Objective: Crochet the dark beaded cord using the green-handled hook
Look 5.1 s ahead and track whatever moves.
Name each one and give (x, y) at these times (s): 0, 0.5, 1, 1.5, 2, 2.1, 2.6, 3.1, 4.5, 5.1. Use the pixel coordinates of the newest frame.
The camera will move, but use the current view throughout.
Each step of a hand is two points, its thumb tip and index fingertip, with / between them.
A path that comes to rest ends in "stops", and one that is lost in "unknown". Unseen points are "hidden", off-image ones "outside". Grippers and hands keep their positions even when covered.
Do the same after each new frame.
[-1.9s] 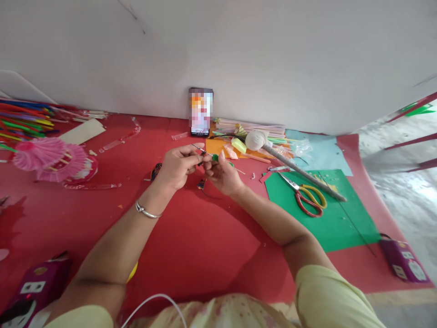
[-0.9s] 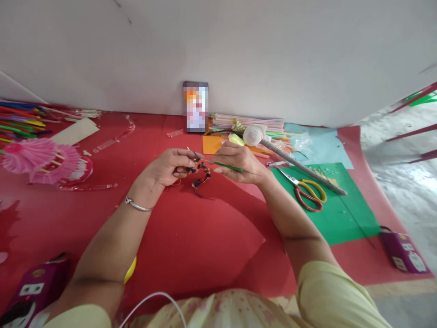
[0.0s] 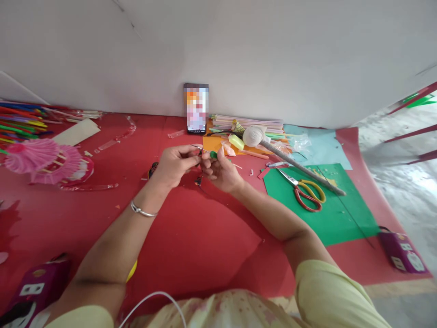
green-handled crochet hook: (216, 156) (228, 157) (228, 158) (231, 158) (214, 179) (213, 179) (228, 172) (228, 159) (225, 164) (218, 158)
dark beaded cord: (200, 174) (202, 177) (203, 176) (204, 175) (203, 176) (204, 177) (205, 178) (206, 181) (204, 177) (198, 183)
left hand: (203, 159)/(203, 150) (205, 175)/(203, 173) (207, 176)/(207, 175) (205, 178)/(208, 174) (205, 163)/(203, 156) (205, 161)/(202, 155) (202, 169)/(202, 166) (210, 167)/(205, 169) (198, 170)/(201, 172) (203, 162)/(206, 158)
right hand: (216, 140)/(205, 158) (217, 152)/(217, 169) (214, 158)/(214, 173) (212, 160)/(216, 173) (202, 167)/(208, 169) (202, 167)/(206, 166) (209, 172)/(210, 171) (215, 152)/(215, 169) (211, 168)/(204, 168) (215, 148)/(210, 165)

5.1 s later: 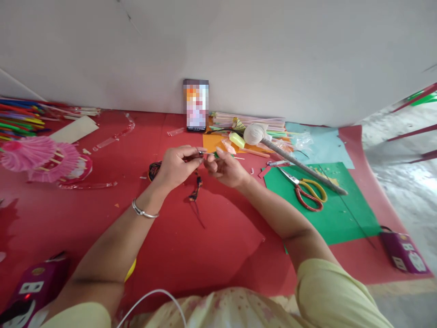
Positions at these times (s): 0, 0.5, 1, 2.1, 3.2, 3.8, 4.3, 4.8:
green-handled crochet hook: (218, 157) (213, 156) (220, 158) (236, 161) (203, 135) (211, 142) (212, 145) (182, 117)
dark beaded cord: (198, 182) (196, 179) (198, 178) (190, 191) (188, 176) (191, 178) (194, 178) (192, 163)
left hand: (203, 160)/(206, 156) (196, 155)/(197, 141) (199, 158)/(205, 155) (194, 177)/(203, 180) (189, 134)/(180, 163) (194, 136)/(185, 164) (197, 139)/(188, 165) (162, 112)/(167, 146)
right hand: (215, 146)/(210, 163) (208, 142)/(202, 157) (214, 146)/(203, 159) (215, 168)/(216, 174) (203, 144)/(196, 138) (200, 142)/(196, 139) (197, 164)/(191, 153) (192, 170)/(187, 165)

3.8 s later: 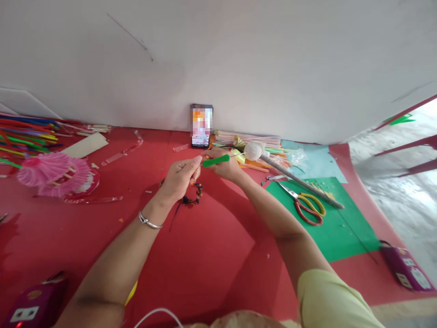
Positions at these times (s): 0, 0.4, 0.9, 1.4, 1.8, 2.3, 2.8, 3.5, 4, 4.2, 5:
green-handled crochet hook: (216, 160) (217, 163) (191, 139) (212, 135) (239, 130) (225, 174) (227, 172) (218, 158) (221, 160) (221, 161) (233, 171)
dark beaded cord: (198, 193) (201, 193) (198, 179) (204, 186) (211, 195) (213, 202) (208, 192) (201, 189) (202, 191) (201, 186) (210, 189)
left hand: (202, 155)/(192, 180) (205, 157)/(195, 181) (175, 135)/(176, 164) unknown
right hand: (204, 159)/(199, 156) (203, 180)/(197, 169) (198, 185)/(193, 180) (156, 324)/(151, 285) (162, 275)/(163, 266) (215, 175)/(210, 183) (216, 159)/(207, 169) (203, 171)/(199, 167) (198, 184)/(203, 171) (204, 176)/(208, 168) (214, 167)/(211, 177)

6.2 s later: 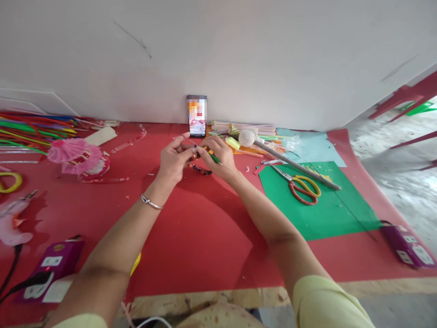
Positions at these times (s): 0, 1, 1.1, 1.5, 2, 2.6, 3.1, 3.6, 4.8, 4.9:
green-handled crochet hook: (212, 156) (216, 147) (218, 148) (216, 148) (215, 151) (214, 153) (214, 151) (205, 163) (219, 154) (219, 154)
left hand: (200, 149)/(192, 134) (200, 153)/(193, 134) (200, 152)/(191, 133) (198, 157)/(196, 140) (202, 151)/(191, 134) (196, 153)/(194, 141) (200, 162)/(201, 146) (201, 150)/(192, 135) (204, 157)/(198, 136) (204, 157)/(197, 136)
right hand: (198, 148)/(197, 151) (205, 137)/(201, 144) (203, 140)/(199, 144) (208, 138)/(199, 145) (199, 144)/(195, 149) (201, 152)/(193, 149) (202, 145)/(198, 154) (193, 156)/(190, 152) (200, 146)/(202, 158) (200, 147)/(201, 157)

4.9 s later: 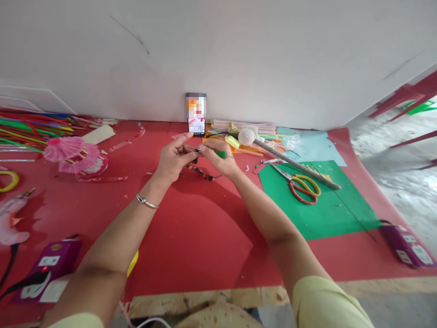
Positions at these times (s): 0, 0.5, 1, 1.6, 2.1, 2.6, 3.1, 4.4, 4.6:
green-handled crochet hook: (218, 153) (217, 150) (218, 150) (219, 149) (219, 148) (218, 150) (214, 150) (212, 145) (215, 148)
left hand: (203, 155)/(196, 134) (199, 152)/(193, 133) (198, 150)/(194, 135) (199, 154)/(194, 134) (199, 153)/(194, 135) (199, 147)/(193, 136) (198, 148)/(194, 146) (196, 144)/(192, 144) (199, 148)/(195, 146)
right hand: (199, 146)/(200, 156) (199, 142)/(199, 154) (200, 141)/(200, 154) (201, 139)/(202, 154) (203, 141)/(204, 154) (201, 144)/(203, 156) (198, 155)/(196, 151) (204, 139)/(200, 131) (202, 158)/(202, 155)

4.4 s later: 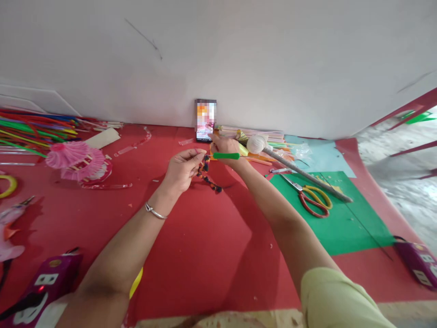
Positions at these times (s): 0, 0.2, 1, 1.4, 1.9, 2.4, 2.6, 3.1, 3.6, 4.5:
green-handled crochet hook: (226, 156) (229, 159) (236, 164) (235, 163) (234, 163) (230, 166) (229, 166) (231, 163) (234, 164) (226, 183)
dark beaded cord: (206, 177) (209, 179) (215, 181) (215, 181) (214, 181) (215, 183) (215, 185) (216, 187) (216, 188) (212, 186)
left hand: (209, 155)/(204, 154) (212, 159)/(206, 156) (220, 167)/(213, 150) (217, 167)/(213, 150) (218, 164)/(211, 151) (215, 167)/(211, 155) (213, 171)/(213, 161) (218, 178)/(217, 166) (214, 182)/(216, 170) (211, 173)/(207, 163)
right hand: (213, 146)/(208, 137) (213, 168)/(212, 165) (227, 156)/(222, 169) (228, 152)/(222, 167) (226, 155)/(221, 169) (225, 164)/(214, 166) (229, 163)/(215, 168) (228, 153)/(223, 167) (228, 159)/(228, 173) (213, 184)/(218, 184)

